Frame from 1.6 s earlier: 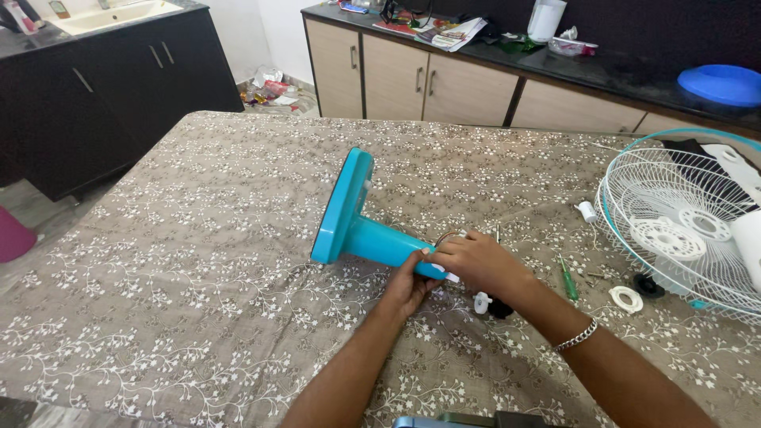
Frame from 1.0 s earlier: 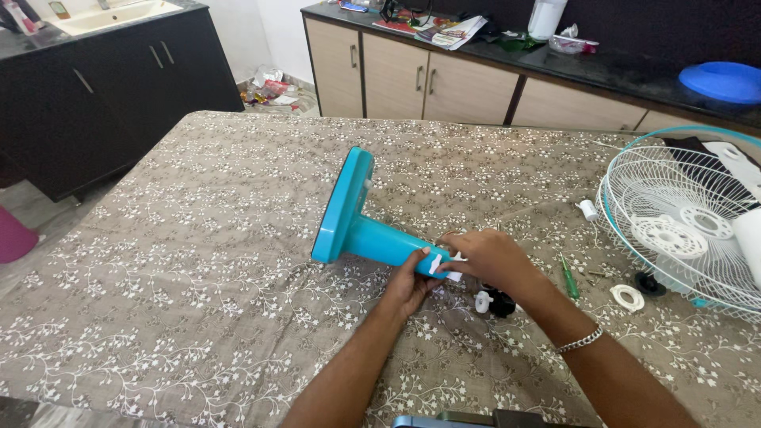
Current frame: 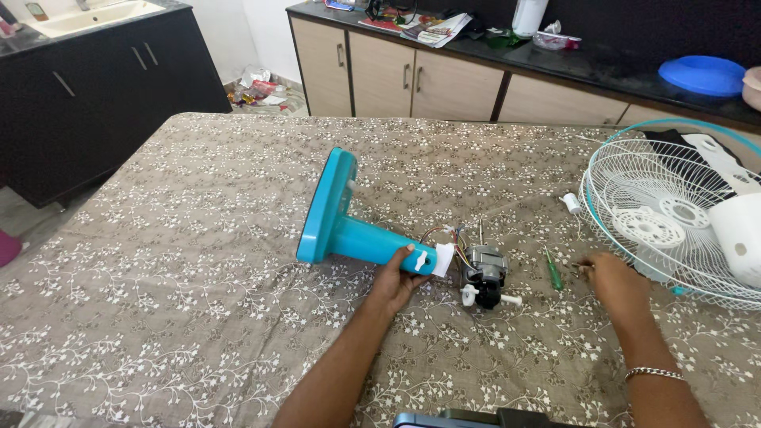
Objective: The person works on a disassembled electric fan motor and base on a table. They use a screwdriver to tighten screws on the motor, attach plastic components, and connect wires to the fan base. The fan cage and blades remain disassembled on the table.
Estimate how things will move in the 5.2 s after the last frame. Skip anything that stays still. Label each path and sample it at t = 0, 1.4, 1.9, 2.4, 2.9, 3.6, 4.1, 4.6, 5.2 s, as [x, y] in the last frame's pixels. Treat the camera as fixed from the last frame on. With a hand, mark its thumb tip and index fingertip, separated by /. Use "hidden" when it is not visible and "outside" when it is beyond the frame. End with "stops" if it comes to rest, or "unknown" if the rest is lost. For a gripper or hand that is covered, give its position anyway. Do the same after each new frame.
long metal bolt: [580, 264] [451, 240] [454, 241] [456, 245] [455, 245] [456, 247] [453, 246] [452, 251] [451, 261]
left hand: [409, 247]/[414, 248] [445, 244]/[445, 237] [447, 246]/[449, 240] [443, 250]/[447, 244] [444, 251]/[447, 244] [443, 252]/[447, 245] [444, 252]/[446, 244] [449, 261]/[447, 251] [451, 270]/[448, 260]
right hand: [587, 271]/[580, 265] [459, 247]/[454, 236] [464, 242]/[463, 236] [480, 238]/[461, 237] [479, 239]/[464, 245] [477, 245]/[460, 240] [461, 248]/[461, 246] [460, 259]/[457, 248] [464, 263]/[460, 258]

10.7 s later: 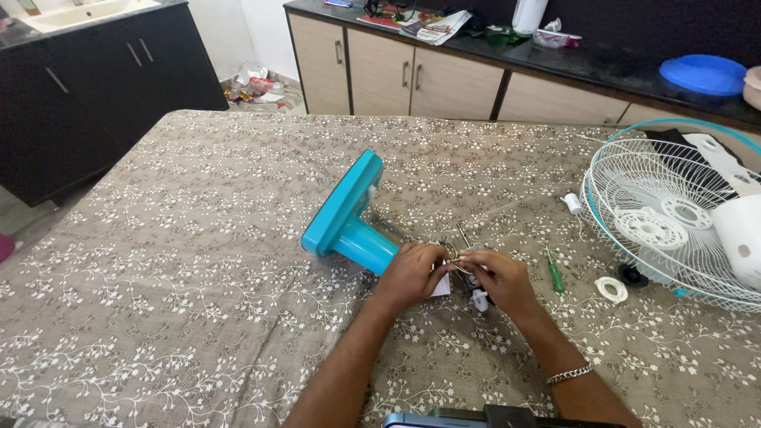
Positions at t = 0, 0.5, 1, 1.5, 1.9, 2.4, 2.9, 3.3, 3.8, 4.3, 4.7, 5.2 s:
fan motor with wires: [478, 284] [478, 284] [478, 284] [478, 284] [478, 284] [478, 284] [478, 284] [478, 284] [478, 284] [502, 278] stops
long metal bolt: [453, 260] [453, 258] [452, 263] [448, 263] [448, 261] [501, 247] hidden hidden hidden hidden hidden hidden
left hand: [451, 270]/[443, 258] [449, 271]/[444, 258] [452, 274]/[442, 262] [451, 271]/[438, 264] [444, 263]/[433, 267] [448, 263]/[442, 257] [466, 281]/[463, 261] [378, 254]/[371, 258] [400, 269]/[389, 263] [411, 266]/[389, 260] [411, 254]/[411, 252] [416, 251]/[415, 247]
right hand: [467, 266]/[464, 256] [464, 269]/[460, 257] [466, 270]/[458, 259] [462, 272]/[456, 260] [462, 271]/[451, 260] [504, 244]/[488, 246] [504, 256]/[499, 275] [521, 220]/[523, 231] [508, 244]/[515, 247] [468, 253]/[494, 232] [479, 255]/[502, 244] [489, 248]/[506, 248]

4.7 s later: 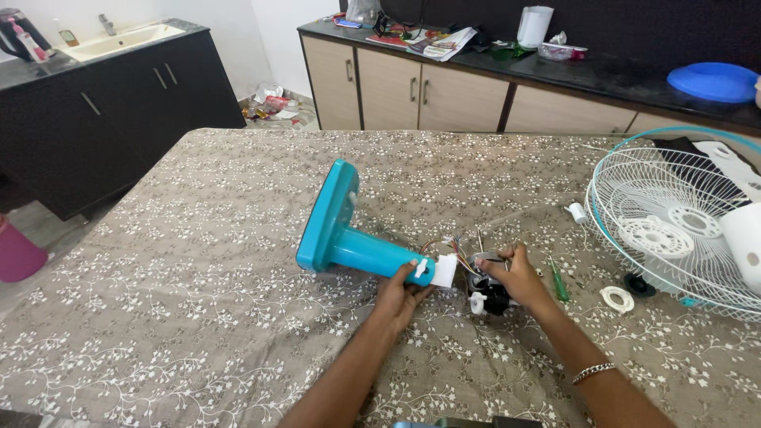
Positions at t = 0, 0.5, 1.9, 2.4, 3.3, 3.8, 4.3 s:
teal fan base: [347, 240] [351, 239] [358, 231] stops
right hand: [480, 263]/[505, 253] [490, 257]/[508, 257] [449, 282]/[454, 253] [421, 284]/[441, 260] [424, 279]/[443, 264] [434, 286]/[431, 261] [426, 287]/[441, 267]

